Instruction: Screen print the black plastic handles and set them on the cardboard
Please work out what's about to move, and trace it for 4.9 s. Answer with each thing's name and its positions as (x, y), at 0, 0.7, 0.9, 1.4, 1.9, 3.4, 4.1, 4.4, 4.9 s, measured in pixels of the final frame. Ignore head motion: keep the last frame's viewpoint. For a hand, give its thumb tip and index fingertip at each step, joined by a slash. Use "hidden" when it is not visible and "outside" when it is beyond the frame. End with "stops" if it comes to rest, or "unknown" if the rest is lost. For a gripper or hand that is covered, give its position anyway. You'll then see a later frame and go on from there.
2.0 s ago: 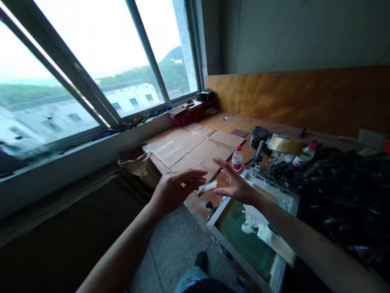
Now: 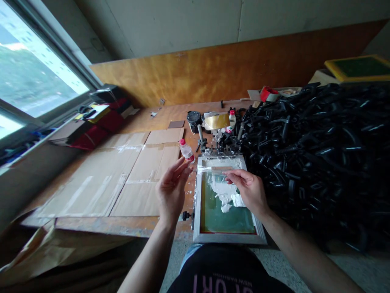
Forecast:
clear tape strip: (212, 169) (213, 161) (215, 162) (219, 160) (222, 158) (221, 161) (222, 166) stops
left hand: (188, 170)/(184, 160) (198, 160)/(192, 149) (201, 160)/(191, 147) (205, 161)/(199, 148) (209, 161)/(211, 152) (209, 162)/(214, 161) (211, 165)/(216, 168) (209, 165)/(216, 169) (212, 169)/(215, 170)
right hand: (228, 174)/(224, 175) (228, 162)/(228, 163) (228, 163)/(228, 164) (231, 162)/(232, 161) (231, 159)/(235, 157) (233, 162)/(230, 163) (234, 165)/(229, 168) (234, 166)/(228, 169) (234, 169)/(229, 171)

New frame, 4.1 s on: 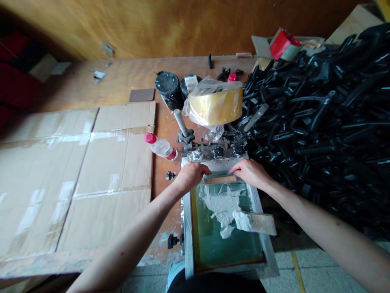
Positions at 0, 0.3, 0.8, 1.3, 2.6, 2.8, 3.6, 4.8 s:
left hand: (202, 172)/(211, 175) (200, 173)/(210, 176) (204, 179)/(209, 179) (196, 177)/(205, 179) (212, 184)/(213, 180) (211, 183)/(212, 180) (212, 183)/(214, 178) (131, 203)/(136, 211)

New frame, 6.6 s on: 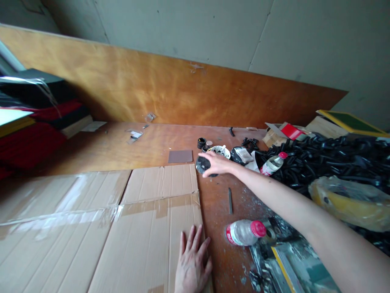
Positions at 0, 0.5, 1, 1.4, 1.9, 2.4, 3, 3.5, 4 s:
ink tub with green label: (219, 155) (219, 155) (219, 155) (219, 155) (219, 155) (212, 158) (197, 235) outside hidden
round black lid: (204, 165) (216, 191) stops
small white packet: (243, 155) (243, 155) (244, 146) (213, 185) (217, 190) stops
long metal spoon: (212, 149) (212, 149) (212, 149) (212, 149) (212, 149) (212, 149) (205, 227) outside hidden
left hand: (202, 255)/(209, 239) (202, 253)/(209, 239) (202, 254)/(209, 239) (203, 255)/(209, 240) (203, 218)/(202, 205) (219, 168)/(204, 156) (209, 271)/(163, 230) outside unknown
right hand: (205, 177)/(199, 154) (212, 167)/(211, 163) (242, 152)/(248, 143) (215, 193)/(211, 179) (225, 141)/(229, 140) (217, 137)/(218, 146) (235, 206)/(214, 205) outside unknown

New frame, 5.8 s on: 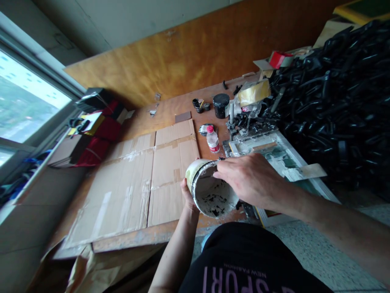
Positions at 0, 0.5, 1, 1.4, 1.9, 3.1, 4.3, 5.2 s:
ink tub with green label: (211, 188) (213, 188) (214, 189) (217, 191) (217, 182) (218, 178) (219, 169) (219, 170)
long metal spoon: (213, 173) (223, 181) (213, 179) (219, 177) (227, 174) (233, 171) (260, 174) (293, 168)
right hand: (215, 173)/(223, 180) (234, 175)/(240, 185) (219, 179)/(222, 188) (225, 188)/(230, 199) (239, 173)/(243, 180) (237, 172)/(242, 178) (292, 180)/(294, 193) (312, 177)/(312, 182)

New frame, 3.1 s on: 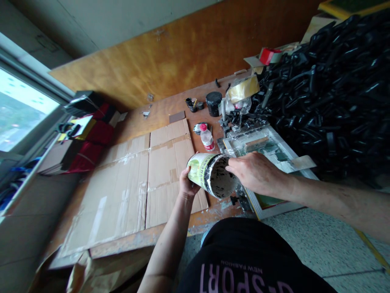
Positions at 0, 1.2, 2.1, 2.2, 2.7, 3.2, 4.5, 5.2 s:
ink tub with green label: (211, 175) (213, 166) (213, 167) (213, 167) (214, 167) (214, 169) (216, 169) (219, 168)
long metal spoon: (225, 167) (251, 168) (284, 161) (283, 161) (283, 160) (283, 158) (287, 157) (295, 160)
left hand: (190, 166)/(198, 155) (193, 166)/(199, 160) (194, 169)/(200, 164) (194, 168)/(200, 164) (195, 168)/(200, 163) (195, 169)/(200, 165) (197, 169)/(203, 165) (200, 168)/(205, 163)
right hand: (229, 167)/(234, 173) (281, 172)/(284, 184) (301, 169)/(302, 174) (301, 170)/(301, 175) (303, 167)/(301, 170) (303, 165)/(300, 168) (308, 166)/(303, 165) (324, 168)/(318, 173)

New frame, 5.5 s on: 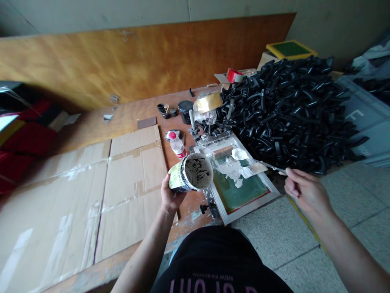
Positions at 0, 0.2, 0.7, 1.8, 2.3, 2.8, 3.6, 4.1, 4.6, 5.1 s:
ink tub with green label: (191, 173) (195, 174) (197, 184) (198, 182) (195, 183) (192, 183) (192, 184) (192, 186) (188, 188) (187, 184)
long metal spoon: (262, 163) (255, 168) (206, 184) hidden (207, 183) (211, 183) (212, 185) (211, 191) (205, 195) (199, 193)
left hand: (171, 174)/(177, 169) (175, 172)/(181, 168) (179, 171)/(190, 171) (179, 168)/(188, 168) unknown
right hand: (287, 169)/(294, 184) (281, 171)/(287, 187) (219, 195)/(213, 190) (215, 174)/(217, 181) (212, 184)/(216, 191) (221, 179)/(228, 191) (222, 186)/(229, 199) (219, 194)/(222, 205) (214, 197)/(216, 206) (209, 197)/(209, 204)

